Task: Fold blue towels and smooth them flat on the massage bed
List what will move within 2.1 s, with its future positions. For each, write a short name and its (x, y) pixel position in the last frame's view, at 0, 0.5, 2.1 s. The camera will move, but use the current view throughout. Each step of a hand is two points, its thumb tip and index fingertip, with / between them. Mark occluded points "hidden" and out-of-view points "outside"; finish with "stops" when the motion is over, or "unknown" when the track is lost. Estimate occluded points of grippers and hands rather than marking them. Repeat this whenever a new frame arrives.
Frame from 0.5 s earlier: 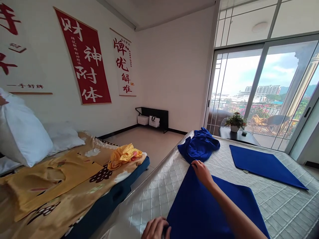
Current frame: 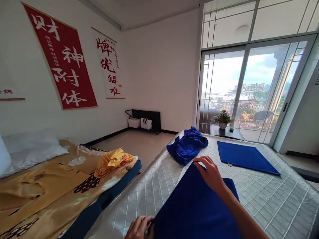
blue towel: (194, 206) (202, 198) (300, 208)
right hand: (196, 163)/(193, 162) (231, 153)/(226, 150) (280, 137)/(280, 135)

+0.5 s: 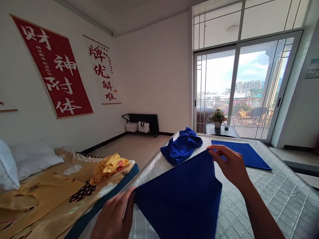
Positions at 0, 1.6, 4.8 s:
blue towel: (182, 199) (269, 200) (220, 209)
right hand: (211, 153)/(208, 149) (259, 134)/(260, 132) unknown

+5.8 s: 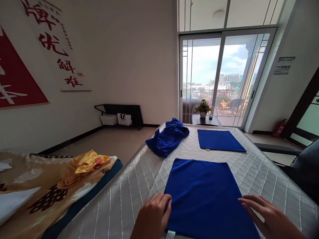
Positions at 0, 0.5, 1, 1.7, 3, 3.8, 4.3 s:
left hand: (167, 200)/(173, 202) (212, 174)/(211, 171) (212, 173)/(208, 164) (187, 167)/(184, 159) (205, 167)/(200, 159) (207, 171)/(201, 161) (184, 167)/(179, 158)
right hand: (243, 207)/(236, 200) (220, 173)/(221, 165) (220, 172)/(221, 164) (221, 173)/(221, 164) (217, 171)/(221, 163) (219, 172)/(221, 163) (219, 173)/(221, 164)

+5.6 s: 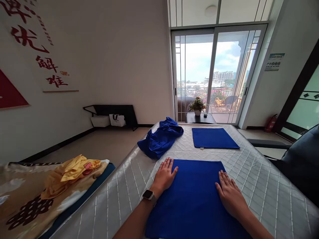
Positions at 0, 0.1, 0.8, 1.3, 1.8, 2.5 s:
left hand: (176, 168)/(174, 159) (176, 167)/(174, 158) (198, 195)/(193, 178) (175, 197)/(170, 179) (175, 197)/(169, 180) (220, 234)/(217, 200)
right hand: (217, 185)/(219, 173) (217, 185)/(219, 173) (217, 185)/(219, 173) (218, 185)/(219, 173) (224, 216)/(227, 198) (223, 225)/(222, 206)

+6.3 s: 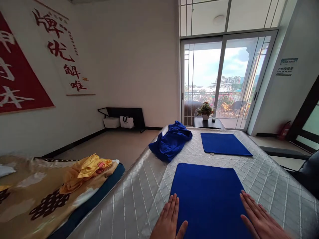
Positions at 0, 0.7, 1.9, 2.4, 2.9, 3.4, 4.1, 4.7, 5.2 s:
right hand: (241, 220)/(237, 198) (230, 199)/(232, 185) (231, 200)/(232, 186) (233, 202)/(233, 188) (236, 201)/(236, 187) (236, 181)/(237, 170) (227, 176)/(228, 168) (229, 178)/(227, 168) (229, 177)/(228, 168)

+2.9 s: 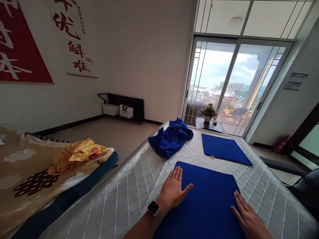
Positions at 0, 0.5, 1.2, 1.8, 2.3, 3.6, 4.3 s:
left hand: (191, 184)/(182, 168) (183, 173)/(176, 164) (179, 174)/(173, 163) (236, 189)/(229, 175) (231, 185)/(222, 172) unknown
right hand: (233, 208)/(233, 194) (236, 189)/(237, 177) (226, 182)/(227, 173) (228, 184)/(226, 174) (228, 183)/(227, 174) (227, 185)/(227, 175) (226, 187)/(227, 177)

